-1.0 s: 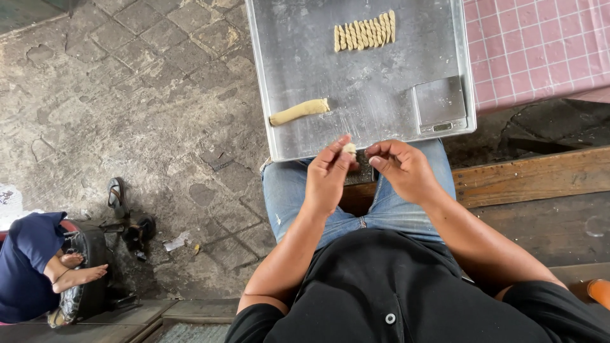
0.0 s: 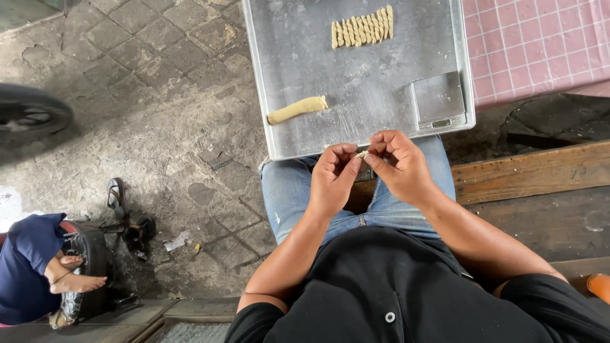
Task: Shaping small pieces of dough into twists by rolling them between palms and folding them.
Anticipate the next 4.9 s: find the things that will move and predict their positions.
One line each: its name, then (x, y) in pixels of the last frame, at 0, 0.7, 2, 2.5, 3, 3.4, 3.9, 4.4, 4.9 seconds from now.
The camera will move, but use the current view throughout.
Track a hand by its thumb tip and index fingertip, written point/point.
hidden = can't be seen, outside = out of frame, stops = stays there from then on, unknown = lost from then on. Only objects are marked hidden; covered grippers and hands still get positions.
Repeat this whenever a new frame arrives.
small pale dough piece: (361, 154) (360, 151) (364, 140) (368, 150) (364, 147) (370, 148) (377, 131) (366, 120) (363, 129)
left hand: (358, 160)/(355, 152) (359, 154)/(360, 153) (363, 147)/(361, 132) (367, 151)/(368, 145) (362, 150)/(359, 142) (367, 151)/(361, 145) (370, 132)/(370, 134) (358, 125)/(360, 117) (353, 129)/(361, 122)
right hand: (368, 158)/(372, 146) (367, 157)/(369, 145) (369, 140)/(365, 136) (371, 147)/(371, 142) (369, 153)/(374, 138) (372, 152)/(372, 140) (382, 132)/(381, 132) (372, 129)/(376, 115) (371, 137)/(368, 127)

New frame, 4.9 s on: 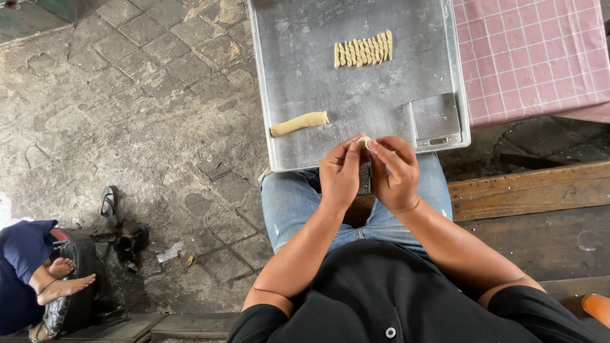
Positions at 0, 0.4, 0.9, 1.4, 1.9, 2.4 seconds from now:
small pale dough piece: (365, 142) (361, 143) (360, 155) (358, 159) (344, 173) (369, 160)
left hand: (355, 142)/(363, 136) (353, 143)/(360, 138) (356, 155)/(355, 159) (343, 164)/(348, 171) (326, 179)/(333, 185) (363, 165)/(362, 159)
right hand: (372, 150)/(370, 141) (369, 163)/(376, 135) (366, 159)/(364, 154) (364, 163)/(359, 156) (346, 174)/(343, 169) (374, 159)/(375, 162)

